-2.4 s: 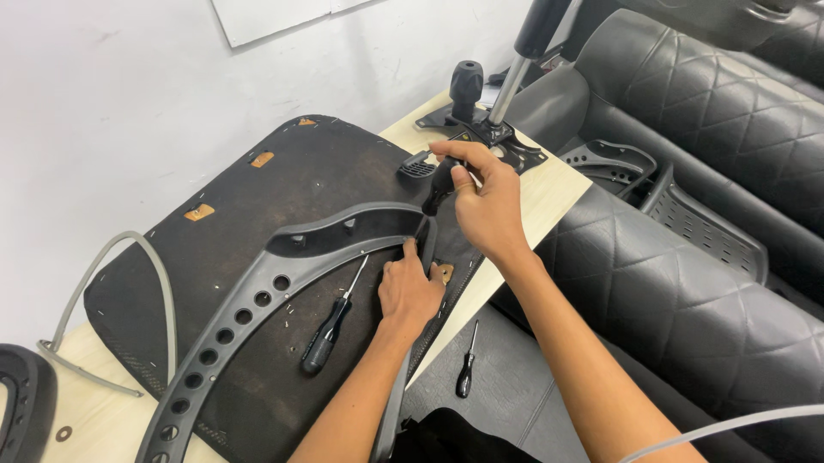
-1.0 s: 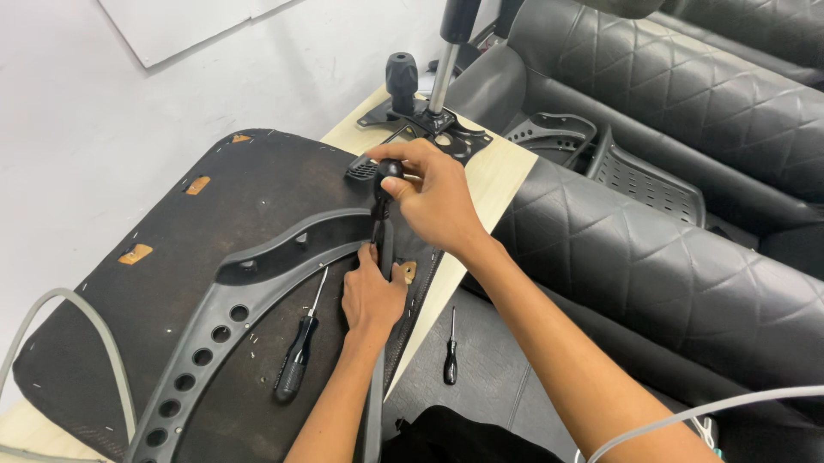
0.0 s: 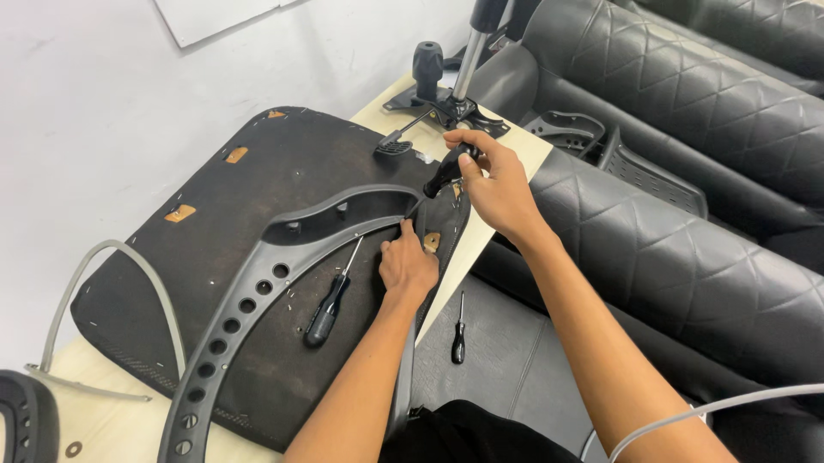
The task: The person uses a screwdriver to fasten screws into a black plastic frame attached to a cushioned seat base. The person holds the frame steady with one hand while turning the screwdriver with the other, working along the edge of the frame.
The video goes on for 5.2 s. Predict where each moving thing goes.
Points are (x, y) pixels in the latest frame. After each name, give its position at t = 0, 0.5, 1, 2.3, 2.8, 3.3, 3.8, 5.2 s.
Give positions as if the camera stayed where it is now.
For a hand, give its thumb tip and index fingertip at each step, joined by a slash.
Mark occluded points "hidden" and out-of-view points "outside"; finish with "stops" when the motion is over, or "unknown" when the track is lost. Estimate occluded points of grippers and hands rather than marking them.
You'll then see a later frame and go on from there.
large black-handled screwdriver: (442, 177) (444, 182) (442, 182) (453, 182) (452, 201) (434, 278) (445, 206) (486, 177)
left hand: (429, 254)/(401, 220) (425, 263)/(410, 223) (430, 262)/(413, 222) (440, 268)/(426, 230) (444, 270)/(423, 235) (431, 252)/(399, 212) (449, 199)/(440, 231) (447, 272)/(419, 230)
right hand: (460, 160)/(448, 139) (460, 163)/(444, 144) (444, 157)/(447, 134) (452, 160)/(455, 141) (466, 165)/(447, 170) (447, 234)/(427, 226) (448, 226)/(439, 194) (481, 176)/(500, 135)

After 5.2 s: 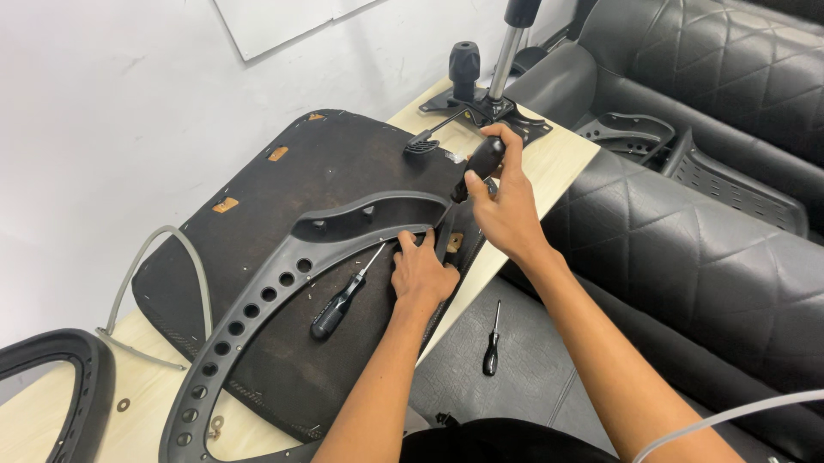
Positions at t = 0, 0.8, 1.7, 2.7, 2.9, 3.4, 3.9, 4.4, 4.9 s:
large black-handled screwdriver: (472, 175) (467, 177) (464, 175) (465, 175) (467, 176) (444, 177) (462, 180) (469, 191) (456, 184)
right hand: (468, 173)/(485, 132) (473, 152)/(480, 130) (466, 151)/(468, 129) (468, 150)/(471, 128) (463, 151)/(479, 126) (442, 146)/(432, 141) (463, 116)/(468, 158) (486, 125)/(477, 169) (463, 123)/(457, 164)

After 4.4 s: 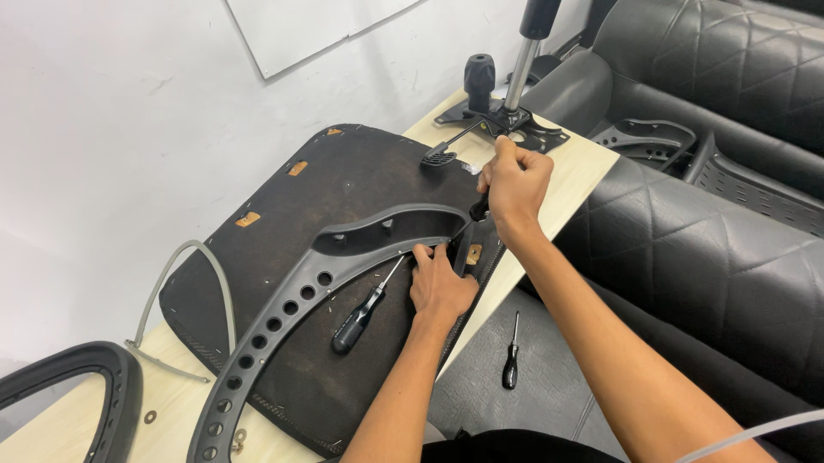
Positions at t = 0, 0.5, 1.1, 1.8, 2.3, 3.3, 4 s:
large black-handled screwdriver: (484, 201) (471, 194) (474, 187) (470, 194) (468, 192) (467, 190) (448, 186)
right hand: (500, 135)/(492, 179) (477, 134)/(472, 175) (490, 114)/(475, 151) (464, 112)/(483, 160) (450, 136)/(462, 170) (448, 132)/(460, 166) (427, 124)/(433, 160)

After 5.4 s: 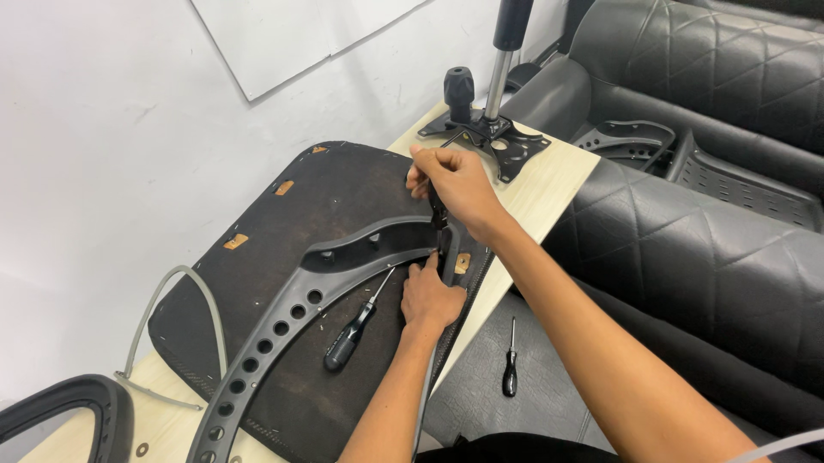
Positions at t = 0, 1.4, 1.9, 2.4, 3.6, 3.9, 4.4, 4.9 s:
right hand: (415, 148)/(416, 185) (438, 178)/(433, 144) (440, 175)/(434, 146) (436, 173)/(441, 148) (438, 168)/(440, 146) (438, 167)/(440, 140) (448, 173)/(432, 144) (433, 175)/(432, 153)

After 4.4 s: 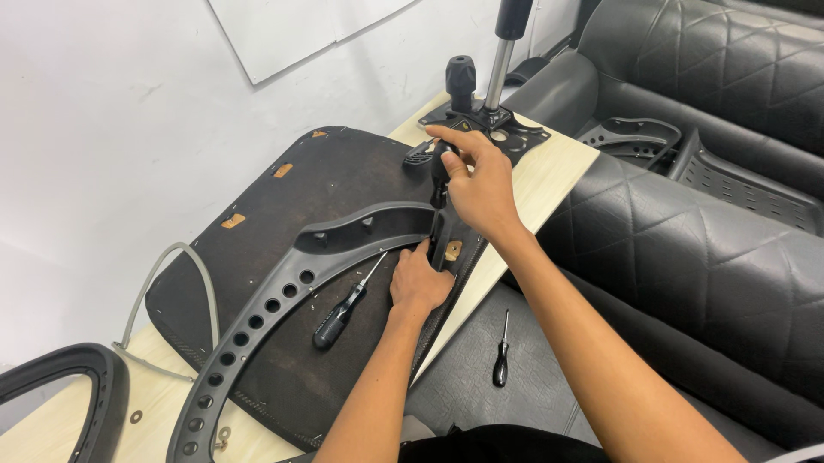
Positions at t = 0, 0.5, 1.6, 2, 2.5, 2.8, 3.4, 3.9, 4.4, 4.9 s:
left hand: (443, 280)/(422, 239) (445, 280)/(423, 239) (446, 281)/(424, 238) (440, 274)/(424, 234) (461, 309)/(446, 242) (463, 308)/(442, 248) (478, 313)/(446, 239) (472, 312)/(447, 239) (470, 312)/(444, 249) (472, 317)/(446, 250)
right hand: (444, 157)/(429, 127) (428, 158)/(428, 137) (431, 164)/(431, 148) (432, 165)/(434, 144) (439, 164)/(442, 147) (450, 169)/(444, 141) (453, 165)/(436, 134) stops

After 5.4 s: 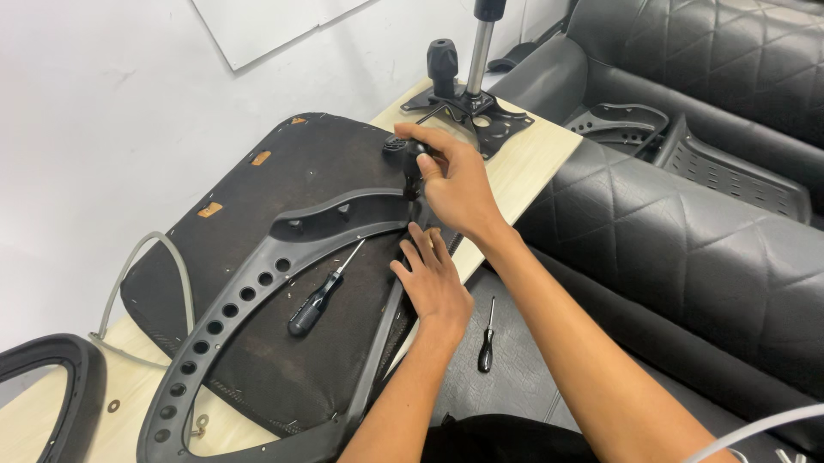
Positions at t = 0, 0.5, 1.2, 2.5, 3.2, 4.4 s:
large black-handled screwdriver: (413, 175) (420, 170) (426, 169) (423, 166) (426, 168) (430, 172)
left hand: (451, 292)/(428, 230) (438, 281)/(407, 221) (436, 281)/(406, 228) (436, 278)/(407, 226) (432, 279)/(406, 246) (433, 279)/(410, 244)
right hand: (418, 158)/(402, 120) (411, 156)/(414, 126) (423, 152)/(416, 119) (423, 145)/(427, 119) (427, 129)/(429, 128) (448, 100)/(433, 143)

